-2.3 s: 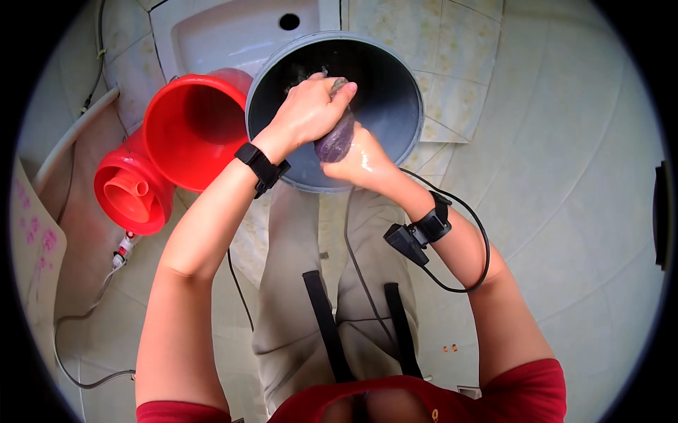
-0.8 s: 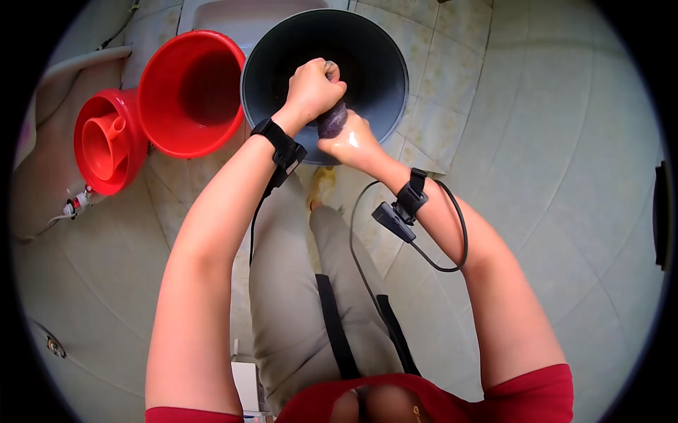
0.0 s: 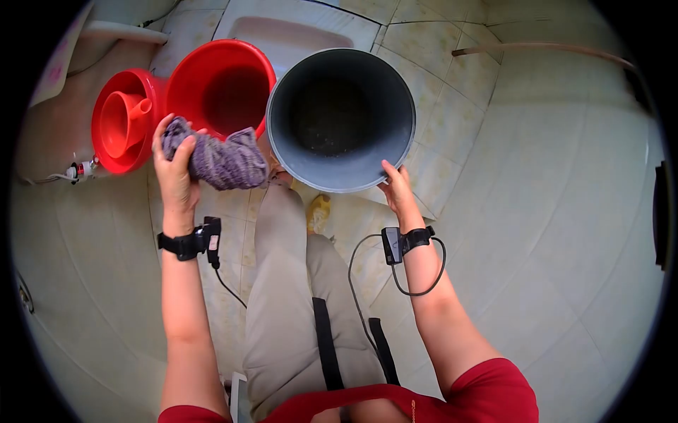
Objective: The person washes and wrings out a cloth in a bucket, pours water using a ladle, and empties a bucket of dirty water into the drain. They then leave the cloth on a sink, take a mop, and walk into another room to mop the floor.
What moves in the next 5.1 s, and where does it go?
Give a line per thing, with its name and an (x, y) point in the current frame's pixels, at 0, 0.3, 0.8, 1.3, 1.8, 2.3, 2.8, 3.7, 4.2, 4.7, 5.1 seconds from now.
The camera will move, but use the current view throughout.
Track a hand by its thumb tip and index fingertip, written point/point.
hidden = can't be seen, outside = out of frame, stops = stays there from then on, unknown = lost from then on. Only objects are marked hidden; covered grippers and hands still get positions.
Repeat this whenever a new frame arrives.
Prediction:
purple cloth: (217, 159) (172, 225) (180, 248) (180, 244) (179, 245) (180, 243) (184, 247) (189, 252) (196, 263) (190, 263) (176, 226)
grey bucket: (340, 121) (341, 116) (351, 124) (368, 129) (369, 122) (350, 117) (343, 115) (349, 104) (350, 79) (313, 94) (317, 127)
left hand: (194, 138)/(175, 116) (151, 211)/(137, 198) (163, 238)/(153, 228) (169, 233)/(160, 219) (169, 233)/(160, 219) (171, 232)/(163, 218) (177, 237)/(169, 224) (183, 242)/(176, 230) (189, 253)/(182, 242) (183, 256)/(175, 244) (165, 223)/(153, 205)
right hand: (385, 162)/(384, 161) (383, 163)/(381, 161) (388, 141)/(390, 156) (409, 136)/(412, 154) (403, 112)/(407, 137) (365, 76)/(375, 105) (344, 59)/(355, 79) (314, 43)/(330, 53) (294, 60)/(320, 65) (358, 120)/(361, 125) (335, 181)/(332, 181)

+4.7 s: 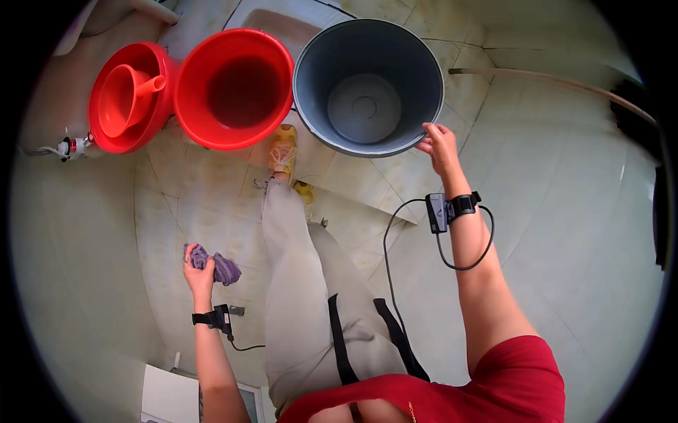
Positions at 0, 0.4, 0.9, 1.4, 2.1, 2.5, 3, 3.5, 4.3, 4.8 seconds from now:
purple cloth: (217, 265) (242, 225) hidden hidden hidden hidden hidden hidden hidden hidden
grey bucket: (368, 89) (364, 121) (378, 125) stops
orange plastic ladle: (124, 99) (124, 99) (124, 99) (115, 98) (135, 89) (124, 94) (116, 90) (260, 90) (447, 160) (393, 85)
left hand: (208, 258)/(196, 245) (226, 223)/(208, 198) (229, 180)/(226, 174) (142, 237)/(142, 236) (148, 234)/(148, 231) (144, 233)/(144, 231) (152, 229)/(151, 226) (178, 224)/(177, 220) (214, 226)/(213, 221) (193, 222)/(191, 217)
right hand: (424, 123)/(420, 127) (389, 176)/(380, 176) (284, 120)/(289, 104) (131, 109)/(143, 105) (137, 121)/(144, 116) (132, 121)/(141, 120) (138, 138)/(143, 135) (276, 214)/(284, 203) (413, 229)/(426, 223) (360, 193)/(377, 174)

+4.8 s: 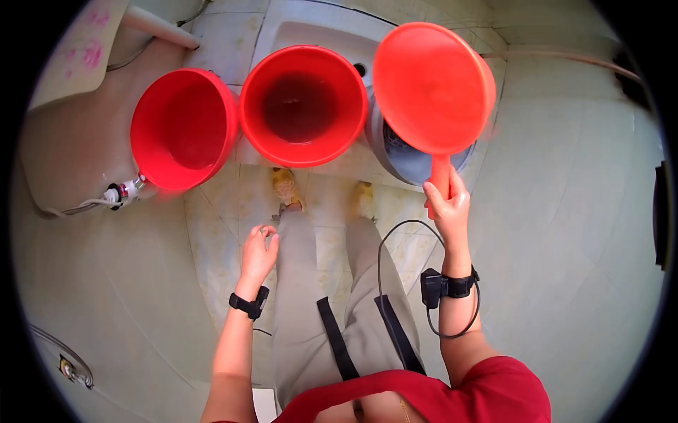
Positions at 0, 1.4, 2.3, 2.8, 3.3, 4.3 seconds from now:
grey bucket: (411, 159) (411, 159) (411, 159) (427, 82) (388, 114) (388, 114)
orange plastic ladle: (433, 90) (167, 136) (210, 127) (472, 156) (501, 157) (463, 88)
left hand: (275, 235)/(272, 231) (224, 257)/(223, 255) (252, 225)/(250, 221) (419, 142)/(418, 136) (426, 129)/(426, 131) (453, 124)/(444, 127)
right hand: (425, 184)/(434, 165) (192, 151)/(200, 150) (304, 208)/(288, 192) (484, 243)/(479, 228) (504, 220)/(504, 205) (479, 143)/(468, 134)

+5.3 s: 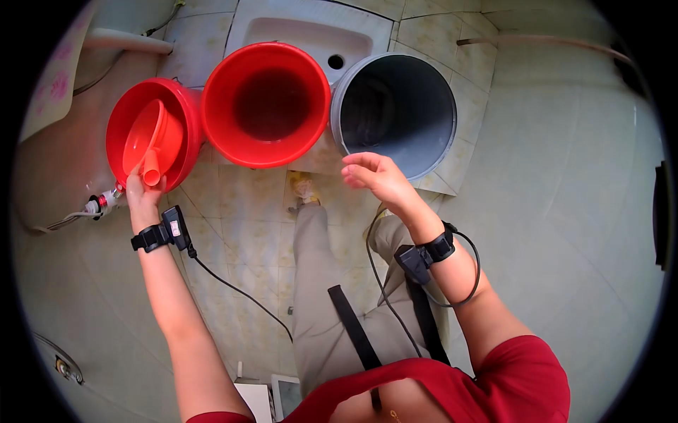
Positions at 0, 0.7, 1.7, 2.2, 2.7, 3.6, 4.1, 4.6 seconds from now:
purple cloth: hidden hidden (345, 104) (339, 98) (334, 94) (333, 95) (333, 96) (314, 112)
left hand: (143, 160)/(150, 160) (298, 69)/(306, 63) (328, 109)/(328, 103) (310, 107)/(308, 99) (333, 92)/(335, 82) (309, 109)/(306, 100) (331, 94)/(333, 84) (314, 92)/(312, 84)
right hand: (362, 166)/(355, 162) (331, 108)/(346, 95) (348, 102)/(354, 99) (342, 112)/(340, 102) (325, 101)/(324, 99) (319, 109)/(326, 103) (330, 94)/(318, 99) (322, 93)/(317, 95)

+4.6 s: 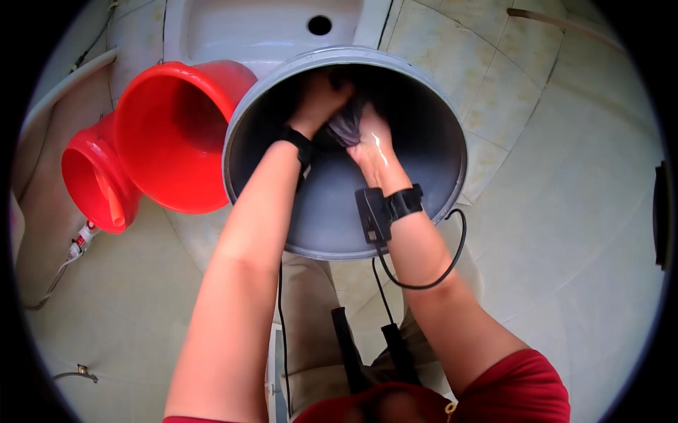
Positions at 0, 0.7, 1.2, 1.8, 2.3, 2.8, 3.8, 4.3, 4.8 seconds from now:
purple cloth: (345, 119) (343, 138) (341, 159) (330, 126) (324, 107) (335, 226) (337, 219) (342, 163) (353, 210)
left hand: (346, 87)/(341, 72) (317, 94)/(315, 84) (346, 196)/(331, 172) (328, 88)/(324, 76) (327, 113)/(317, 98) (315, 306)/(325, 288) (301, 128)/(332, 122) (349, 126)/(324, 112) (305, 133)/(327, 106)
right hand: (361, 94)/(351, 92) (332, 104)/(342, 86) (386, 161)/(388, 146) (382, 179)/(378, 172) (372, 174)/(360, 169) (345, 112)/(320, 130) (372, 274)/(328, 234) (358, 209)/(367, 141) (400, 264)/(354, 238)

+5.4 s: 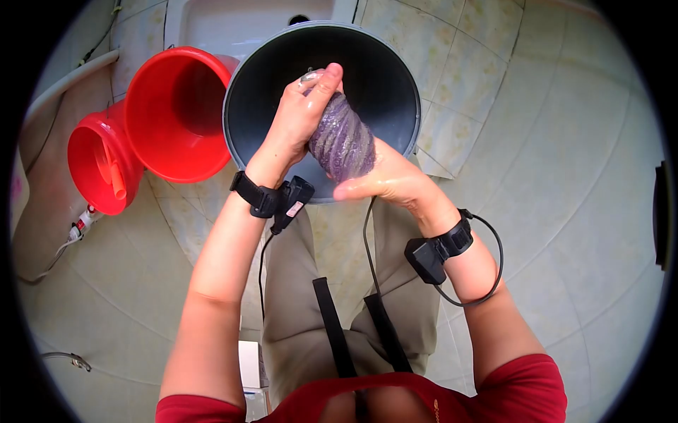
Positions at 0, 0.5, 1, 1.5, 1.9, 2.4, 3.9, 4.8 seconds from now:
purple cloth: (339, 137) (330, 129) (330, 123) (195, 219) (175, 263) (157, 270) (170, 269) (172, 269)
grey bucket: (322, 111) (322, 111) (322, 111) (331, 111) (312, 98) (315, 71) (151, 114) (162, 104)
left hand: (331, 66)/(342, 94) (335, 84)/(328, 88) (340, 92)/(331, 76) (163, 210)/(153, 164) (153, 263)/(144, 243) (141, 273)/(133, 257) (160, 271)/(156, 260) (163, 270)/(158, 259)
right hand: (344, 191)/(326, 142) (323, 156)/(327, 138) (319, 167)/(345, 122) (405, 145)/(409, 126) (381, 133)/(392, 116) (376, 93)/(394, 78) (85, 165)/(96, 123) (75, 141)/(92, 104)

